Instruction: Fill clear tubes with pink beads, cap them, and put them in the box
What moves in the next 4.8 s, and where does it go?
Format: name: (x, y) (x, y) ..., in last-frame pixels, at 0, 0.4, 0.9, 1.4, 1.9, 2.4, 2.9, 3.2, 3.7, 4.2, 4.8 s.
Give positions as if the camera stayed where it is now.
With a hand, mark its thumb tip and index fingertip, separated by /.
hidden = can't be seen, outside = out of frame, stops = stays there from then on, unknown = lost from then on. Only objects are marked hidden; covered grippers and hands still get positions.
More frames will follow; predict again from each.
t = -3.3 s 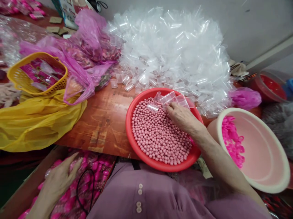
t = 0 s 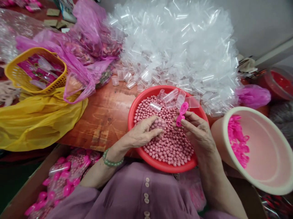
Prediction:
clear plastic tube: (159, 124) (160, 127) (158, 127) (159, 128) (160, 129) (158, 124) (152, 119) (152, 118) (150, 118) (153, 122) (153, 122)
pink plastic cap: (182, 114) (180, 115) (171, 116) (172, 118) (172, 119) (171, 119) (162, 126) (167, 124) (165, 126) (158, 116) (155, 114)
left hand: (168, 130)/(162, 127) (169, 134)/(168, 130) (166, 140)/(165, 129) (160, 137)/(166, 127) (166, 132)/(169, 129) (165, 126)/(165, 126) (164, 119)/(156, 116) (167, 120)/(157, 118) (166, 120)/(158, 117) (166, 127)/(167, 120) (165, 126)/(161, 125)
right hand: (181, 120)/(180, 113) (174, 122)/(172, 118) (169, 123)/(169, 121) (167, 124)/(168, 119) (168, 125)/(168, 121) (167, 124)/(169, 122) (163, 130)/(163, 124) (165, 127)/(168, 118) (163, 128)/(166, 123) (158, 116)/(164, 113) (156, 114)/(160, 112)

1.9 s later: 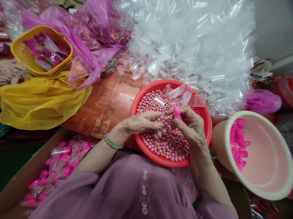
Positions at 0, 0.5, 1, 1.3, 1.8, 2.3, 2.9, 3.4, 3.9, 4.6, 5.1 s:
clear plastic tube: (163, 122) (162, 117) (156, 112) (156, 111) (154, 111) (157, 115) (156, 114) (155, 114) (156, 111) (156, 115) (130, 135)
pink plastic cap: (177, 113) (176, 113) (165, 119) (170, 118) (169, 120) (163, 109) (160, 107) (158, 106) (157, 103) (157, 107) (132, 129)
left hand: (169, 126)/(172, 124) (168, 120)/(168, 121) (169, 113)/(160, 110) (171, 114)/(160, 112) (171, 114)/(162, 111) (170, 121)/(171, 115) (169, 120)/(164, 119) (168, 117)/(163, 117) (165, 111)/(162, 116) (166, 110)/(168, 116) unknown
right hand: (171, 119)/(172, 116) (171, 118)/(173, 117) (165, 124)/(166, 119) (168, 121)/(172, 113) (166, 122)/(170, 117) (163, 108)/(169, 106) (161, 106)/(165, 105) (159, 105)/(162, 106) (148, 122)/(159, 98) (150, 120)/(155, 103) (137, 137)/(129, 126)

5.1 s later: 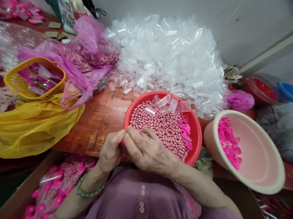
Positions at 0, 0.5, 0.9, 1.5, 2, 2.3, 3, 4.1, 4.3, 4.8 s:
clear plastic tube: (123, 148) (71, 172) hidden hidden hidden hidden hidden hidden hidden hidden
clear plastic tube: (151, 111) (148, 110) (151, 113) (157, 120) (156, 121) (153, 124) (155, 134) (150, 124) stops
pink plastic cap: hidden hidden hidden hidden hidden hidden hidden (187, 131) (185, 131) (163, 128)
right hand: (130, 149)/(121, 139) (147, 112)/(147, 109) (148, 118)/(148, 111) (155, 123)/(154, 118) (157, 124)/(154, 120) (150, 126)/(154, 126) unknown

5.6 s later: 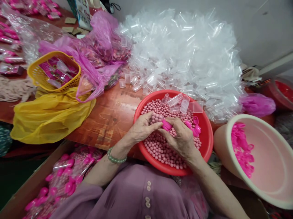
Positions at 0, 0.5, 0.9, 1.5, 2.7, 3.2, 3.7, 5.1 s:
clear plastic tube: (157, 119) (156, 122) (157, 121) (159, 122) (157, 122) (158, 123) (157, 120) (163, 121)
pink plastic cap: (167, 125) (170, 121) (166, 114) (166, 112) (169, 117) (167, 119) (172, 119) (172, 114)
left hand: (167, 124)/(162, 121) (152, 105)/(165, 121) (164, 124)/(164, 123) (167, 127)/(163, 127) (168, 126)/(161, 127) (169, 127)/(162, 128) (165, 124)/(163, 122) (169, 126)/(170, 124)
right hand: (160, 129)/(163, 123) (168, 124)/(165, 117) (162, 117)/(162, 112) (164, 114)/(165, 109) (169, 118)/(167, 114) (166, 119)/(164, 117) (172, 120)/(168, 116) (171, 114)/(170, 109)

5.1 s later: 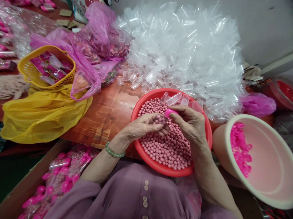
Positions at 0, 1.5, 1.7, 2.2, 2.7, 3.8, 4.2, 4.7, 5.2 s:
clear plastic tube: (161, 121) (156, 124) (155, 123) (155, 122) (156, 121) (157, 122) (155, 120) stops
pink plastic cap: (171, 114) (170, 110) (171, 109) (171, 110) (167, 112) (164, 107) (156, 110) (160, 111) (159, 112)
left hand: (167, 127)/(168, 125) (163, 115)/(166, 121) (161, 113)/(166, 119) (159, 106)/(167, 120) (158, 112)/(166, 118) (158, 122)/(166, 120) (161, 127)/(164, 122) (166, 121)/(165, 118) (164, 119)/(165, 119)
right hand: (169, 114)/(169, 108) (169, 110)/(170, 104) (170, 109)/(172, 104) (171, 110)/(173, 104) (166, 112)/(166, 107) (164, 106)/(165, 103) (157, 108)/(157, 107) (157, 117)/(158, 109) (152, 126)/(156, 105)

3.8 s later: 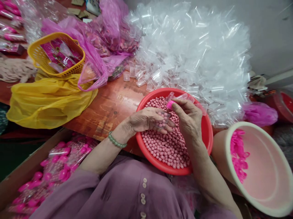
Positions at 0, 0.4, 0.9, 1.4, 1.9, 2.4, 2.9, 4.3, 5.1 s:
clear plastic tube: (163, 120) (161, 117) (161, 115) (162, 116) (160, 118) (178, 111) (164, 116) hidden hidden
pink plastic cap: (170, 105) (163, 107) (166, 109) (165, 110) (162, 111) (187, 103) (169, 106) hidden hidden
clear plastic tube: (189, 102) (189, 102) (189, 102) (189, 102) (189, 102) (189, 102) (189, 102) (189, 105) (188, 109)
left hand: (164, 119)/(171, 119) (167, 124)/(169, 120) (172, 119)/(170, 116) (170, 117)/(171, 117) (168, 117)/(170, 117) (159, 97)/(174, 110) (159, 94)/(176, 113) unknown
right hand: (171, 104)/(171, 101) (164, 106)/(164, 105) (162, 115)/(164, 107) (156, 123)/(163, 102) (156, 122)/(161, 104) (161, 116)/(179, 96) (156, 120)/(168, 99) (180, 105)/(187, 101) (178, 111)/(180, 106)

